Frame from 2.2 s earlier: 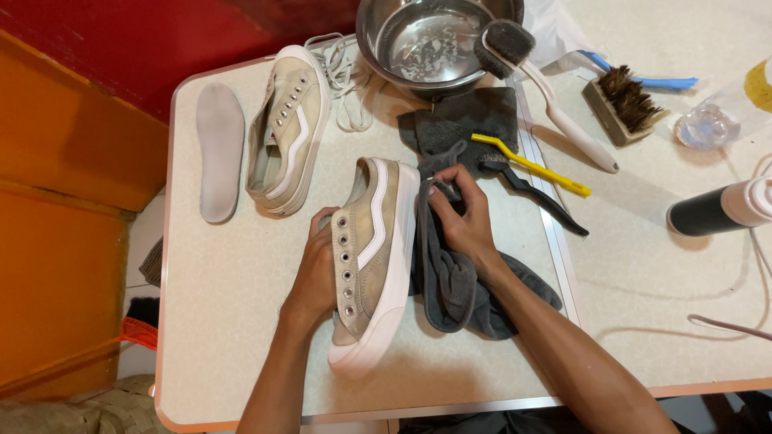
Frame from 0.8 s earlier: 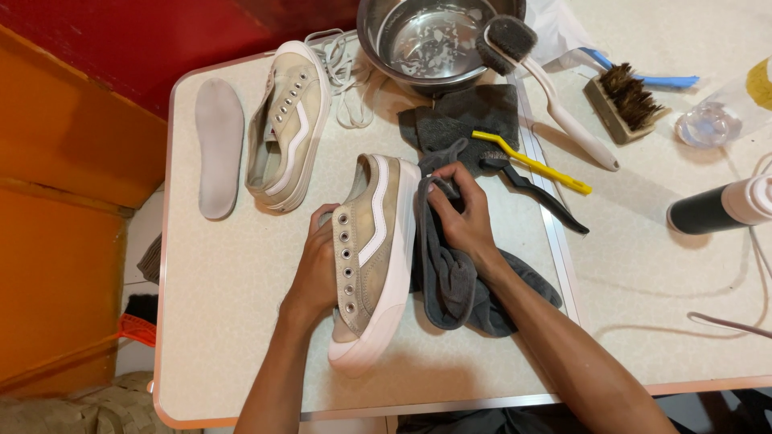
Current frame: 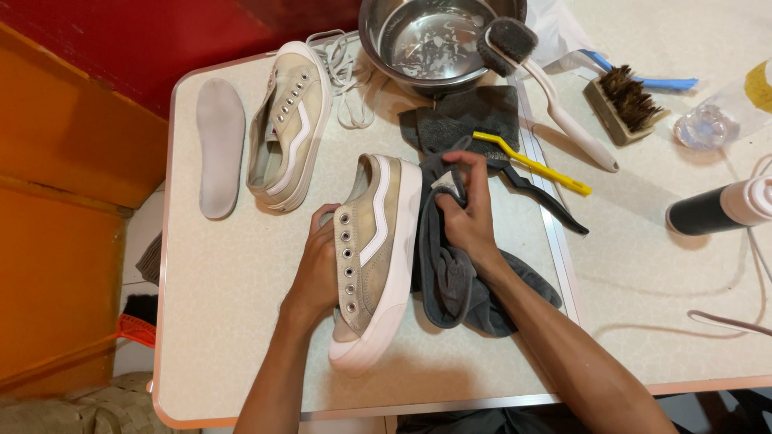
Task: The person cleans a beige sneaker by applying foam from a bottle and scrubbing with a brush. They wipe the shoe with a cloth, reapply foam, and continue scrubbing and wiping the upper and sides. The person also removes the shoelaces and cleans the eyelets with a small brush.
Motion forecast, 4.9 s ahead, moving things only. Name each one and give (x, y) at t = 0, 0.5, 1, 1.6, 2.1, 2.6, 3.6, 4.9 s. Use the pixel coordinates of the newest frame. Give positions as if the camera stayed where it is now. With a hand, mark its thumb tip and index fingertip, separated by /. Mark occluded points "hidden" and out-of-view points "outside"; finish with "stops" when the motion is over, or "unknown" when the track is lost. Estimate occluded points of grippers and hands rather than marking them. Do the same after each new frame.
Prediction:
beige sneaker with white stripe: (375, 259) (375, 260) (376, 262) (379, 255) (385, 259) (388, 247) (384, 254) (388, 255)
black and white foam pump bottle: (720, 207) (720, 207) (720, 207) (720, 207) (720, 207) (697, 199) (386, 270) (690, 207)
left hand: (380, 255)/(373, 234) (380, 256)/(372, 233) (381, 252)/(373, 234) (377, 238)/(380, 233) (379, 236)/(383, 231) (377, 230)/(384, 224) (381, 238)/(382, 232) (377, 237)/(383, 219)
right hand: (444, 193)/(444, 160) (453, 194)/(435, 164) (456, 203)/(444, 166) (613, 242)/(630, 212) (741, 224)/outside (667, 186)/outside (365, 297)/(347, 263) (662, 202)/(767, 191)

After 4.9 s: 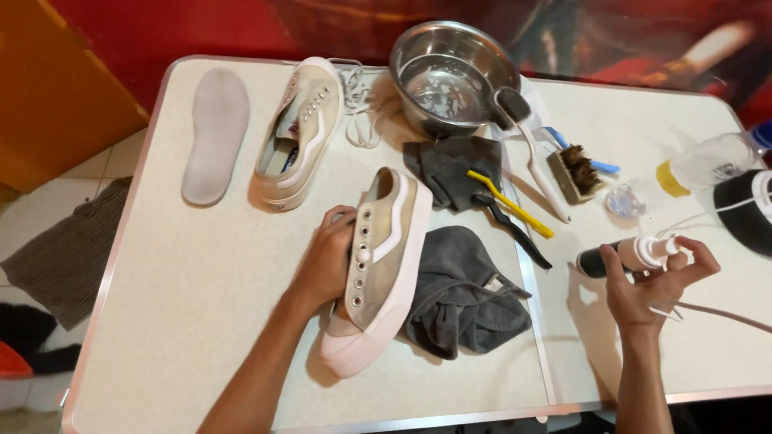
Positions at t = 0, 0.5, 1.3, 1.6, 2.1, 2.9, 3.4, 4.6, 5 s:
beige sneaker with white stripe: (379, 269) (376, 272) (385, 275) (384, 272) (386, 273) (389, 274) (390, 271) (393, 275) (387, 269)
white-handled brush with dark bristles: (531, 151) (531, 151) (456, 215) (463, 202) (449, 203) (444, 233) (434, 253) (452, 230) (468, 195)
left hand: (371, 249)/(378, 233) (376, 246)/(373, 232) (393, 249)/(391, 226) (391, 244)/(391, 228) (393, 250)/(390, 230) (398, 256)/(393, 238) (399, 253)/(397, 240) (399, 261)/(396, 245) (392, 256)/(388, 244)
right hand: (607, 249)/(680, 246) (531, 176)/(559, 139) (453, 215)/(415, 213) (461, 204)/(422, 199) (454, 206)/(411, 202) (452, 229)/(413, 229) (445, 243)/(407, 244) (457, 230)/(420, 228) (456, 218)/(415, 211)

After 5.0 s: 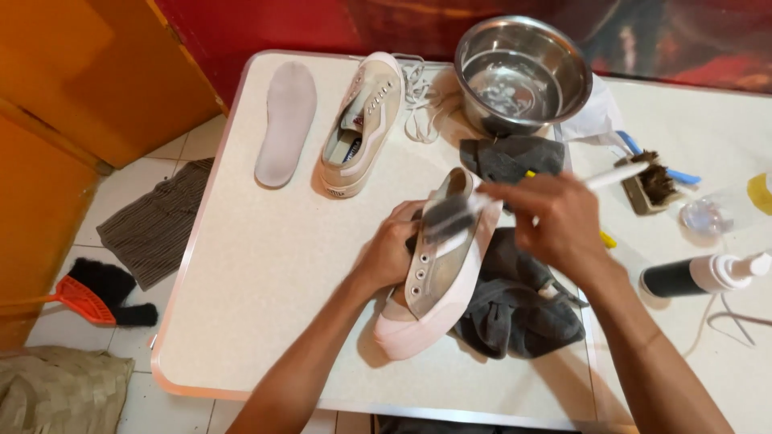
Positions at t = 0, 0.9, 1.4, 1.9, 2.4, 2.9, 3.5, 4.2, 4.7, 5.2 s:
white-handled brush with dark bristles: (531, 198) (613, 113) (570, 94) (587, 94) (519, 219) (503, 249) (498, 247) (513, 242) (550, 244) (540, 271)
left hand: (445, 252)/(442, 240) (446, 252)/(447, 233) (444, 249)/(449, 240) (444, 246)/(448, 231) (454, 246)/(452, 227) (457, 250)/(454, 229) (456, 255)/(455, 230) (451, 252)/(442, 241) (455, 260)/(454, 236) (458, 256)/(451, 232)
right hand: (515, 220)/(474, 210) (599, 123)/(568, 95) (548, 102)/(537, 68) (579, 103)/(561, 67) (516, 222)/(482, 211) (514, 240)/(470, 243) (514, 246)/(468, 242) (513, 249)/(471, 249) (554, 260)/(489, 255) (549, 273)/(489, 261)

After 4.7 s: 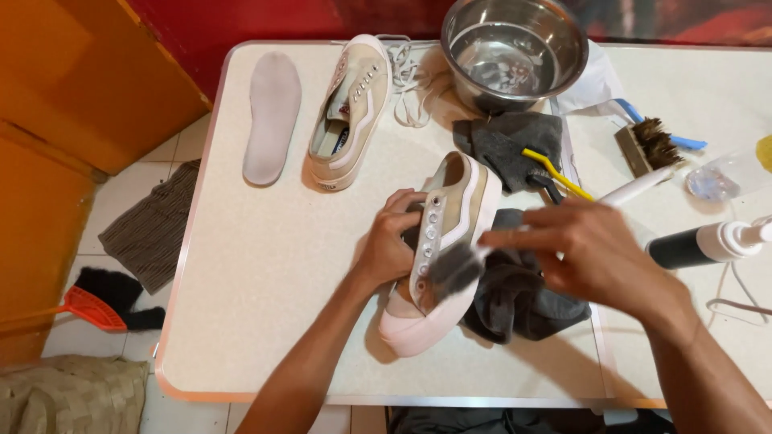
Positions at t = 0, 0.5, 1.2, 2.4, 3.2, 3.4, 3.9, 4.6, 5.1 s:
white-handled brush with dark bristles: (545, 224) (536, 254) (525, 184) (509, 219) (495, 228) (532, 186) (527, 168) (569, 170) (557, 176)
left hand: (450, 247)/(446, 223) (451, 243)/(443, 219) (447, 241)/(436, 225) (447, 238)/(437, 224) (445, 236)/(436, 226) (446, 233)/(440, 226) (441, 234)/(438, 221) (448, 241)/(440, 217) (448, 243)/(437, 220)
right hand: (550, 240)/(483, 241) (546, 254)/(483, 247) (520, 206)/(478, 207) (511, 220)/(463, 232) (502, 221)/(457, 222) (513, 210)/(473, 202) (510, 191)/(469, 184) (543, 178)/(502, 155) (534, 183)/(491, 163)

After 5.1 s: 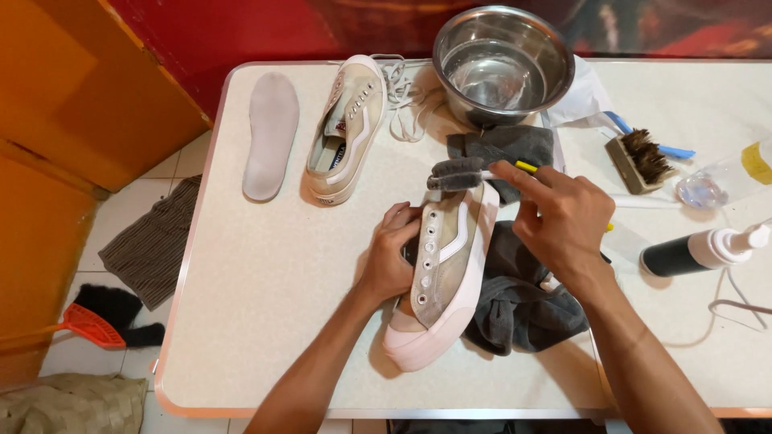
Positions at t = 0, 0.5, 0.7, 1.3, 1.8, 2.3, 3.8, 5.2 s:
white-handled brush with dark bristles: (549, 190) (531, 189) (500, 231) (549, 218) (538, 231) (503, 259) (510, 205) (492, 239)
right hand: (527, 197)/(485, 178) (511, 219)/(467, 213) (507, 237)/(462, 239) (558, 237)/(489, 234) (554, 234)/(498, 233) (524, 253)/(465, 260) (503, 219)/(460, 218) (501, 235)/(464, 227)

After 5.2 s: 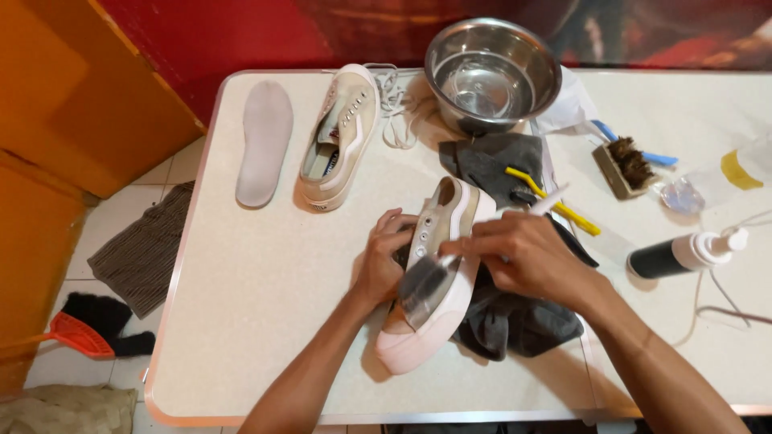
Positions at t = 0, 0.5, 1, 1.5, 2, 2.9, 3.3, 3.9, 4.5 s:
beige sneaker with white stripe: (437, 275) (435, 274) (436, 273) (435, 274) (436, 283) (442, 294) (438, 300) (433, 293) (440, 299)
dark grey cloth with white tag: (517, 311) (517, 311) (517, 311) (531, 289) (490, 261) (525, 290) (485, 280) (489, 272) (503, 282)
white-handled brush with dark bristles: (481, 245) (578, 177) (559, 192) stops
left hand: (435, 252)/(428, 248) (434, 254)/(424, 248) (434, 254)/(423, 245) (429, 252)/(426, 237) (437, 261)/(426, 257) (444, 258)/(450, 242) (444, 257)/(442, 254) (452, 257)/(453, 245) (471, 288)/(455, 273)
right hand: (490, 241)/(454, 234) (561, 174)/(548, 150) (546, 249)/(548, 241) (586, 231)/(587, 252) (453, 253)/(463, 263) (597, 292)/(574, 300) (444, 278)/(456, 239) (467, 269)/(470, 228) (489, 270)/(473, 260)

